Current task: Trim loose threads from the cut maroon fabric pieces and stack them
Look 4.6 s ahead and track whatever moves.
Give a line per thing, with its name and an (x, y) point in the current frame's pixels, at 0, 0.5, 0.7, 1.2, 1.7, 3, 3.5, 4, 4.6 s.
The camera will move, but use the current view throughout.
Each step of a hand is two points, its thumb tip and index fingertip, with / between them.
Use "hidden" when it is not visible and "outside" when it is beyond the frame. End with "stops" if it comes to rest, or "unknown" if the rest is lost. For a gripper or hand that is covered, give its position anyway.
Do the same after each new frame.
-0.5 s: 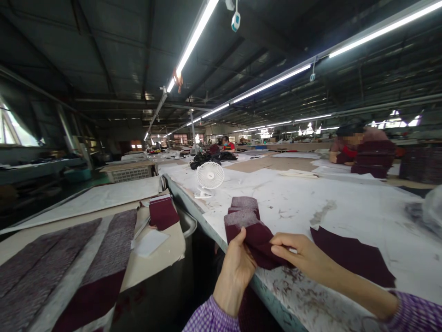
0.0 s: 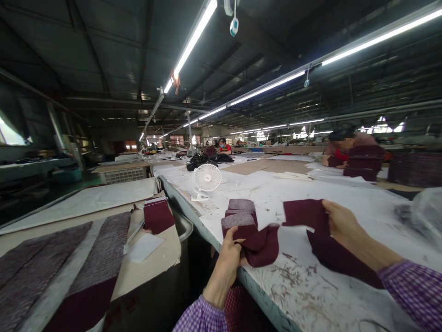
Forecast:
maroon fabric piece: (305, 214) (303, 229) (302, 239) (313, 316) (319, 315) (321, 313) (320, 311) (321, 311) (315, 308)
maroon fabric piece: (261, 245) (252, 242) stops
left hand: (244, 250)/(238, 228) (243, 229)/(233, 220) (255, 226)/(260, 237) (302, 269)/(299, 251) (308, 269)/(306, 252) (302, 266)/(308, 264) (296, 261)/(303, 267) (297, 259)/(301, 268) (277, 262)/(279, 272)

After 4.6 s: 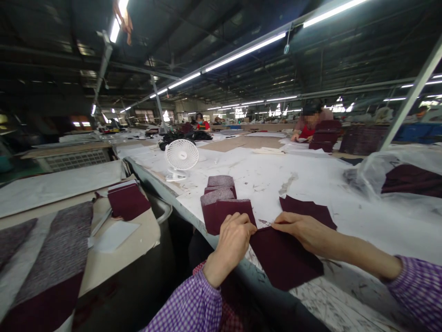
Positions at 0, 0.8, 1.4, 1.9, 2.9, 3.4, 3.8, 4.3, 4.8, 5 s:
maroon fabric piece: (285, 258) (285, 257) (286, 256) (305, 213) (305, 220) (305, 210) (305, 202) (306, 193) (305, 206) (302, 206)
maroon fabric piece: (227, 213) (227, 213) (227, 213) (227, 213) (234, 214) (234, 213) (237, 218) (237, 212) (233, 212) (226, 209)
left hand: (255, 227)/(256, 235) (246, 229)/(249, 235) (239, 232)/(241, 229) (245, 235)/(245, 231) (230, 214)/(227, 218) (230, 215)/(228, 219) (230, 216)/(228, 220) (234, 215)/(229, 219) (229, 212)/(227, 216) (224, 209)/(222, 213)
right hand: (289, 229)/(269, 232) (289, 229)/(259, 231) (271, 235)/(253, 223) (299, 198)/(293, 193) (304, 199)/(307, 200) unknown

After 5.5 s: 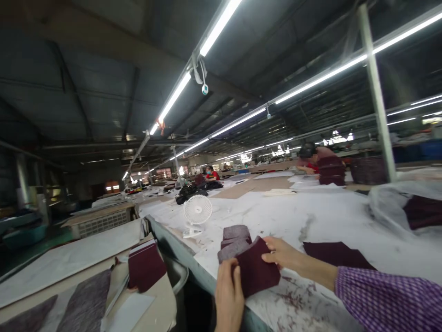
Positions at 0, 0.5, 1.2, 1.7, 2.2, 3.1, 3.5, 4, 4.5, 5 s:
maroon fabric piece: (257, 268) (301, 298) (331, 331) (331, 330) (330, 331) (315, 330) (309, 328) (308, 327) (315, 326) (337, 267)
left hand: (238, 270)/(241, 266) (247, 246)/(265, 265) (298, 283)/(305, 286) (298, 283)/(306, 285) (302, 285)/(309, 297) (285, 292)/(290, 296) (269, 290)/(277, 296) (264, 290)/(270, 297) (253, 288)/(253, 284) (244, 279)/(249, 278)

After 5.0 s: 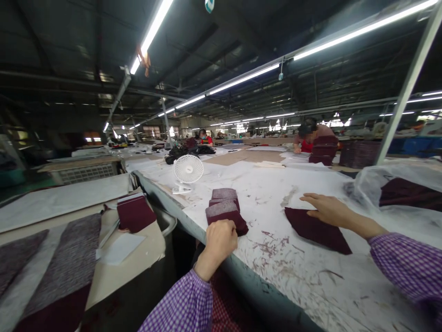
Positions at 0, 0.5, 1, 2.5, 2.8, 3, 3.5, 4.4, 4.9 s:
maroon fabric piece: (229, 221) (227, 221) (221, 221) (270, 164) (269, 194) (272, 261) (281, 270) (282, 264) (281, 263)
left hand: (231, 230)/(235, 230) (219, 224)/(218, 225) (201, 211)/(203, 214) (229, 229)/(228, 224) (228, 206)/(247, 220) (258, 232)/(256, 223) (261, 235)/(257, 223) (270, 236)/(275, 233) (273, 240)/(275, 233)
right hand: (307, 209)/(298, 201) (236, 224)/(232, 224) (236, 225)/(232, 222) (276, 153)/(273, 156) (272, 180)/(275, 186) (276, 257)/(259, 240) (290, 255)/(271, 224) (290, 230)/(285, 233) (290, 231)/(288, 235)

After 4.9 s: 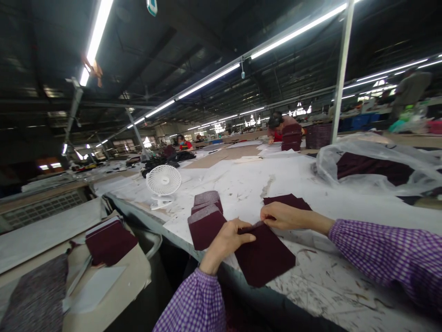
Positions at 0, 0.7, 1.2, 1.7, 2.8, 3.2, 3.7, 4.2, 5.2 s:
left hand: (254, 234)/(255, 227) (250, 227)/(257, 230) (250, 228)/(256, 232) (241, 229)/(249, 231) (247, 230)/(249, 231) (242, 231)/(242, 234) (241, 239)/(243, 243) (233, 244)/(236, 249) (231, 251)/(234, 256)
right hand: (268, 221)/(268, 225) (266, 224)/(269, 228) (266, 225)/(256, 230) (261, 218)/(248, 225) (259, 226)/(247, 231) (258, 229)/(245, 229) (262, 231)/(244, 237) (266, 231)/(241, 237) (265, 231)/(236, 244)

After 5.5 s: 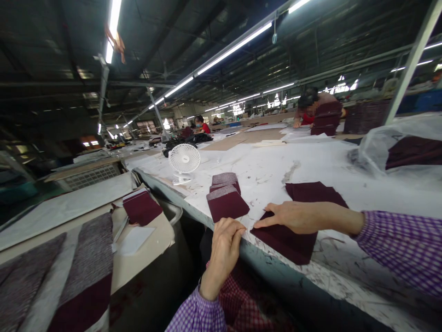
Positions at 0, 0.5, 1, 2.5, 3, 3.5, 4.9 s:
maroon fabric piece: (286, 238) (287, 237) (286, 239) (315, 194) stops
maroon fabric piece: (227, 205) (227, 205) (227, 205) (226, 200) (204, 198) hidden (288, 249)
left hand: (244, 227)/(248, 233) (248, 228)/(251, 234) (237, 240)/(249, 237) (229, 206)/(227, 205) (192, 195)/(196, 198) unknown
right hand: (287, 216)/(254, 226) (287, 216)/(254, 224) (287, 221)/(256, 228) (238, 202)/(231, 203) (236, 205)/(233, 202) (240, 205)/(236, 202) (297, 211)/(291, 215)

